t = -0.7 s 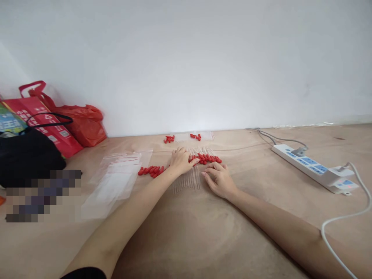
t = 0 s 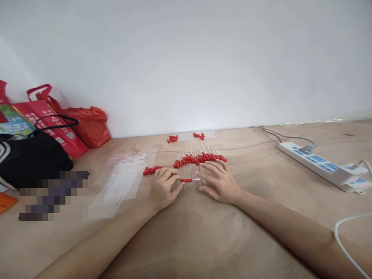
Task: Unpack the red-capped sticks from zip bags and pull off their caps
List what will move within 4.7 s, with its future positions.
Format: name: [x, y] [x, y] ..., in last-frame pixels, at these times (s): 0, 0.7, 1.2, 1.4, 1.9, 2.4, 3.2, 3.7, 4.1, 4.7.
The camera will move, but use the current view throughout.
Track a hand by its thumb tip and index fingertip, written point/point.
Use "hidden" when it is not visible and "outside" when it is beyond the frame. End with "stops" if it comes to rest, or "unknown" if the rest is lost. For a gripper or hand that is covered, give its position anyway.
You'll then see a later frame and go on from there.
red cap: [187, 181] [191, 184] [192, 188] [192, 188] [162, 168] [160, 167] hidden hidden hidden hidden
clear stick: [198, 180] [200, 184] [199, 187] [200, 188] [211, 170] [209, 170] hidden hidden hidden hidden
red cap: hidden hidden hidden hidden hidden hidden hidden [181, 155] [188, 179] [193, 184]
clear stick: hidden hidden hidden hidden hidden hidden hidden [187, 151] [202, 177] [200, 184]
left hand: [183, 182]/[182, 181] [194, 189]/[196, 179] [193, 188]/[192, 191] [192, 188]/[192, 191] [159, 170]/[162, 165] [164, 169]/[160, 166] [192, 162]/[189, 157] [185, 153]/[185, 154] [181, 182]/[185, 180] [195, 187]/[196, 182]
right hand: [202, 188]/[197, 174] [202, 185]/[199, 184] [203, 187]/[202, 188] [203, 187]/[201, 189] [215, 172]/[210, 169] [213, 171]/[209, 170] [211, 171]/[205, 167] [211, 172]/[207, 167] [204, 187]/[201, 167] [203, 185]/[201, 183]

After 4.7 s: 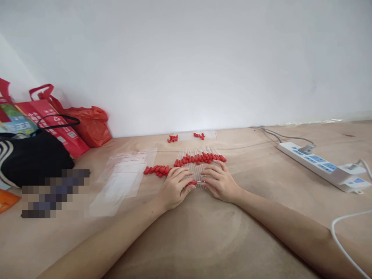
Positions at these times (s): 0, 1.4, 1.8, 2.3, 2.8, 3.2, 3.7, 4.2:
red cap: [193, 183] [150, 159] [145, 165] hidden hidden hidden hidden hidden
clear stick: [200, 183] [209, 167] [209, 172] hidden hidden hidden hidden hidden
red cap: hidden hidden hidden hidden hidden [183, 153] [188, 180] [193, 186]
clear stick: hidden hidden hidden hidden hidden [188, 147] [200, 179] [200, 186]
left hand: [195, 186]/[196, 181] [150, 162]/[154, 158] [154, 164]/[151, 165] [148, 162]/[147, 164] [189, 158]/[183, 159] [187, 152]/[183, 156] [185, 182]/[185, 182] [194, 187]/[194, 186]
right hand: [203, 184]/[200, 183] [214, 172]/[207, 167] [214, 172]/[209, 170] [212, 169]/[208, 171] [214, 167]/[210, 169] [213, 168]/[209, 167] [202, 185]/[198, 173] [203, 187]/[200, 186]

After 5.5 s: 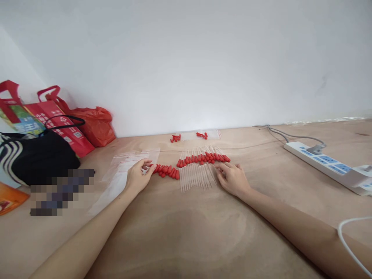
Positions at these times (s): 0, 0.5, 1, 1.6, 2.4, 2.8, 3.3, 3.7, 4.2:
red cap: hidden hidden hidden [180, 157] [196, 185] [197, 190] [180, 184] [147, 164] [143, 166]
clear stick: hidden hidden hidden hidden [206, 184] [204, 189] [215, 180] [217, 169] [213, 174]
left hand: [154, 166]/[152, 162] [151, 163]/[151, 160] [172, 161]/[169, 161] [184, 155]/[181, 159] [194, 188]/[195, 183] [194, 191]/[195, 193] [181, 186]/[184, 188] [154, 163]/[152, 156] [152, 162]/[152, 164]
right hand: [219, 171]/[215, 170] [215, 172]/[210, 169] [215, 173]/[209, 168] [216, 172]/[210, 168] [207, 185]/[201, 183] [207, 189]/[203, 190] [218, 181]/[214, 181] [221, 171]/[216, 168] [213, 174]/[212, 172]

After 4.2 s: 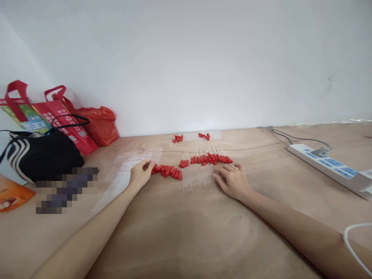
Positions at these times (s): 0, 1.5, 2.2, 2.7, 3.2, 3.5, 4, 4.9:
red cap: hidden [176, 156] [197, 184] [198, 190] [188, 188] [162, 169] [145, 164] hidden
clear stick: hidden [181, 147] [205, 184] [205, 189] [212, 186] [220, 170] [218, 172] hidden
left hand: [155, 162]/[155, 164] [176, 153]/[172, 157] [197, 185]/[199, 183] [198, 190]/[196, 192] [188, 189]/[188, 192] [162, 172]/[167, 165] [154, 163]/[151, 162] [213, 156]/[207, 154]
right hand: [215, 174]/[215, 173] [221, 168]/[218, 171] [209, 185]/[205, 180] [210, 188]/[207, 189] [217, 186]/[214, 187] [225, 173]/[218, 169] [223, 172]/[218, 169] [225, 166]/[222, 171]

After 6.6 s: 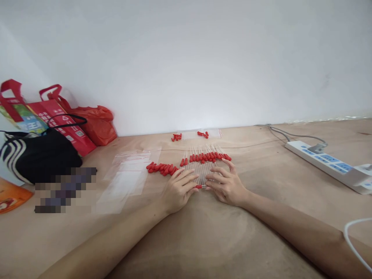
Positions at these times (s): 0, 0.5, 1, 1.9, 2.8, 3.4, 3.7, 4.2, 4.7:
red cap: [198, 187] [198, 189] [179, 182] [145, 163] hidden hidden hidden hidden hidden
clear stick: [205, 187] [205, 188] [211, 171] [217, 174] hidden hidden hidden hidden hidden
red cap: hidden hidden [182, 162] [182, 162] [187, 172] [192, 181] [197, 184] [197, 186] [188, 186]
left hand: [197, 188]/[199, 188] [194, 189]/[200, 190] [176, 182]/[181, 178] [153, 162]/[149, 159] unknown
right hand: [208, 187]/[205, 186] [209, 187]/[206, 190] [220, 172]/[215, 170] [211, 179]/[214, 168] [224, 166]/[222, 168] [211, 183]/[209, 170] [208, 185]/[203, 180] [209, 185]/[202, 185] [217, 181]/[212, 183]

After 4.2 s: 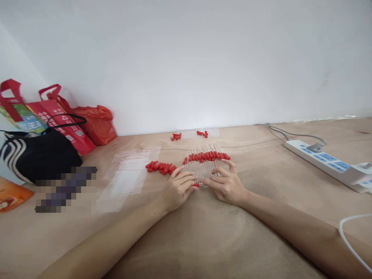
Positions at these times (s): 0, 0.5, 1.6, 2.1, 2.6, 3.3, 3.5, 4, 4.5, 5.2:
red cap: [196, 185] [187, 185] [144, 162] hidden hidden hidden hidden hidden hidden hidden
clear stick: [203, 184] [210, 182] [218, 172] hidden hidden hidden hidden hidden hidden hidden
red cap: [185, 160] [185, 160] [185, 160] [185, 160] [188, 168] [193, 182] [193, 183] [193, 191] [181, 186] [159, 164]
clear stick: hidden hidden hidden hidden [185, 149] [200, 183] [201, 183] [201, 189] [213, 181] [221, 165]
left hand: [197, 187]/[197, 187] [186, 187]/[189, 190] [152, 161]/[150, 157] [183, 157]/[178, 160] [184, 152]/[181, 156] [193, 184]/[192, 181] [195, 187]/[196, 179] [191, 191]/[193, 194] [180, 189]/[184, 192] [164, 163]/[163, 159]
right hand: [208, 184]/[201, 185] [216, 180]/[211, 182] [221, 170]/[219, 169] [221, 170]/[218, 170] [222, 166]/[221, 164] [205, 184]/[201, 181] [206, 183]/[201, 181] [208, 187]/[203, 189] [220, 181]/[214, 183] [225, 168]/[220, 165]

